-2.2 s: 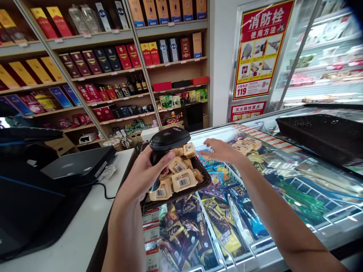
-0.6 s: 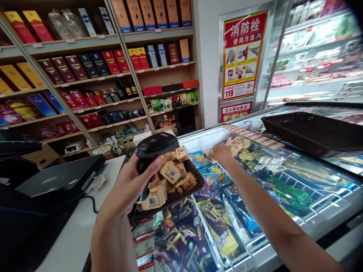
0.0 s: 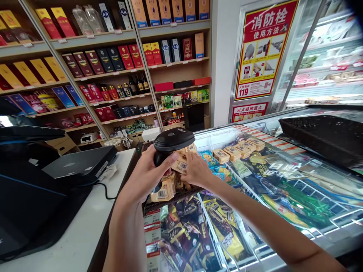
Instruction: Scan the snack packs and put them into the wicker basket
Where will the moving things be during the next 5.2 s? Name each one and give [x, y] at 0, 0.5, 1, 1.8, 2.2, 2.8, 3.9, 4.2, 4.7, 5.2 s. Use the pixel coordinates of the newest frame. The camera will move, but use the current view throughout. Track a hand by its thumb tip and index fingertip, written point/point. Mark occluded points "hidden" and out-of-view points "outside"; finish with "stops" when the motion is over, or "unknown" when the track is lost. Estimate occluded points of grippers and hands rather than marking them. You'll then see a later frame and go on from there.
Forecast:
black barcode scanner: [172, 143] [175, 143] [176, 143] [177, 145] [176, 144] [179, 143] [179, 145] [178, 145] [172, 143] [182, 142]
tan snack pack: [180, 163] [203, 138] [210, 152] [224, 152] stops
tan snack pack: [196, 178] [196, 178] [196, 178] [196, 179] [199, 151] [206, 143] [247, 138] hidden hidden hidden
tan snack pack: [163, 192] [163, 192] [163, 192] [163, 192] [163, 192] [163, 192] [163, 192] [163, 192] [172, 175] [214, 135]
left hand: [181, 155]/[174, 162] [184, 157]/[177, 161] [184, 156]/[177, 159] [185, 156]/[175, 160] [185, 155]/[177, 158] [187, 159]/[180, 163] [188, 156]/[180, 157] [185, 156]/[178, 155] [178, 155]/[173, 154] [190, 152]/[184, 155]
right hand: [183, 175]/[183, 158] [200, 147]/[203, 136] [208, 153]/[213, 150] [200, 186]/[195, 172] [203, 162]/[204, 148] [206, 152]/[208, 141] [243, 134]/[251, 129] [175, 171]/[179, 166] [177, 186]/[173, 165] [215, 145]/[221, 135]

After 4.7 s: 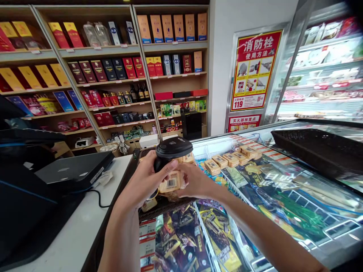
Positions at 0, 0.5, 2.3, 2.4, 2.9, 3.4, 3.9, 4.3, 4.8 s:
black barcode scanner: [172, 150] [181, 150] [177, 152] [169, 150] [150, 156] [189, 148] [210, 157] [207, 157] [182, 151]
tan snack pack: [170, 182] [211, 144] hidden [279, 169] stops
tan snack pack: hidden hidden hidden hidden [175, 168] [214, 161] [228, 159] [232, 158] [254, 166]
left hand: [178, 162]/[172, 162] [189, 160]/[183, 162] [186, 163]/[175, 167] [178, 160]/[169, 165] [163, 165]/[156, 170] [199, 164]/[187, 164] [215, 172]/[205, 172] [214, 171]/[202, 172] [190, 163]/[180, 167]
right hand: [175, 193]/[172, 173] [212, 153]/[218, 144] unknown

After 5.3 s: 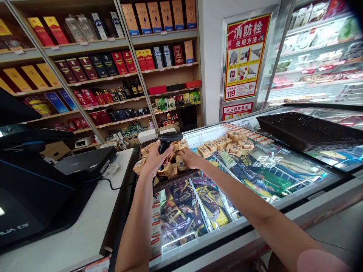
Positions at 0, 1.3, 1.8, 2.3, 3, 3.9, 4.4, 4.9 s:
black barcode scanner: [170, 139] [193, 147] [188, 145] [153, 139] [161, 139] [188, 146] [169, 141] [160, 141]
tan snack pack: [181, 162] [214, 147] [227, 151] stops
tan snack pack: hidden hidden hidden hidden [168, 151] [211, 147] [217, 154] [214, 156]
left hand: [176, 147]/[168, 151] [196, 159]/[187, 162] [191, 156]/[183, 159] [161, 147]/[153, 152] [168, 150]/[159, 153] [192, 158]/[183, 161] [175, 153]/[166, 156] [165, 153]/[157, 155]
right hand: [186, 167]/[177, 156] [210, 157]/[212, 141] [218, 157]/[224, 151] [185, 162]/[187, 154] [165, 159]/[167, 147] [207, 156]/[210, 146] [218, 157]/[221, 151] [162, 175]/[166, 161]

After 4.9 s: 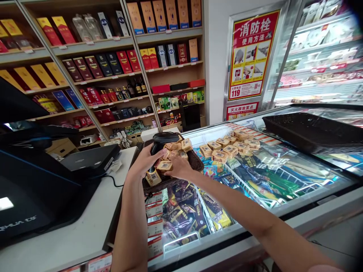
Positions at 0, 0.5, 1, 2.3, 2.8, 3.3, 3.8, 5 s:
black barcode scanner: [164, 139] [177, 135] [198, 147] [163, 137] [166, 139] [197, 144] [199, 146] [158, 134]
tan snack pack: [164, 165] [210, 148] [216, 149] [214, 157] stops
tan snack pack: hidden hidden hidden [175, 168] [176, 160] [217, 146] [226, 139] [235, 131]
left hand: [170, 151]/[161, 153] [184, 148]/[175, 151] [201, 159]/[193, 163] [169, 149]/[160, 153] [171, 149]/[162, 154] [203, 155]/[196, 157] [203, 156]/[196, 158] [167, 140]/[160, 146]
right hand: [165, 173]/[170, 160] [211, 154]/[215, 142] [215, 154]/[221, 142] [172, 168]/[178, 158] [177, 168]/[182, 154] [211, 152]/[216, 142] [218, 144]/[226, 138] [167, 149]/[173, 140]

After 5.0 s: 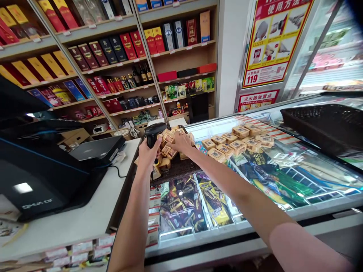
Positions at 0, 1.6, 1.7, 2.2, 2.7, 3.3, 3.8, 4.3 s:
black barcode scanner: [154, 131] hidden [186, 140] [158, 147] [190, 140] [184, 140] [153, 148] [169, 145]
tan snack pack: [172, 139] [231, 133] [233, 134] [232, 139] stops
tan snack pack: hidden hidden hidden [188, 140] [204, 140] [219, 139] [222, 142] [222, 142]
tan snack pack: hidden hidden hidden hidden hidden hidden [177, 145] [186, 143]
right hand: [168, 144]/[175, 135] [228, 137]/[236, 132] [228, 136]/[238, 132] [184, 146]/[190, 136] [204, 146]/[205, 136] [217, 142]/[221, 136] [183, 151]/[176, 144] [194, 149]/[187, 148]

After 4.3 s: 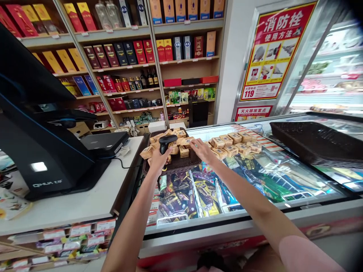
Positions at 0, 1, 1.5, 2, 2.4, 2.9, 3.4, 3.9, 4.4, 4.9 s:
black barcode scanner: [173, 140] [201, 138] [191, 140] [151, 144] [140, 147] [179, 140] [188, 139] [190, 139] [161, 142] [153, 146]
tan snack pack: [187, 141] [210, 143] [207, 143] stops
tan snack pack: hidden hidden hidden hidden [159, 139] [191, 137] [225, 136] [253, 139] stops
right hand: [193, 147]/[187, 146] [208, 147]/[214, 142] [207, 145]/[211, 142] [171, 141]/[175, 136] [160, 142]/[163, 135] [192, 144]/[194, 136] [222, 140]/[231, 137] [249, 140]/[257, 140] [194, 140]/[194, 135] [178, 149]/[179, 143]

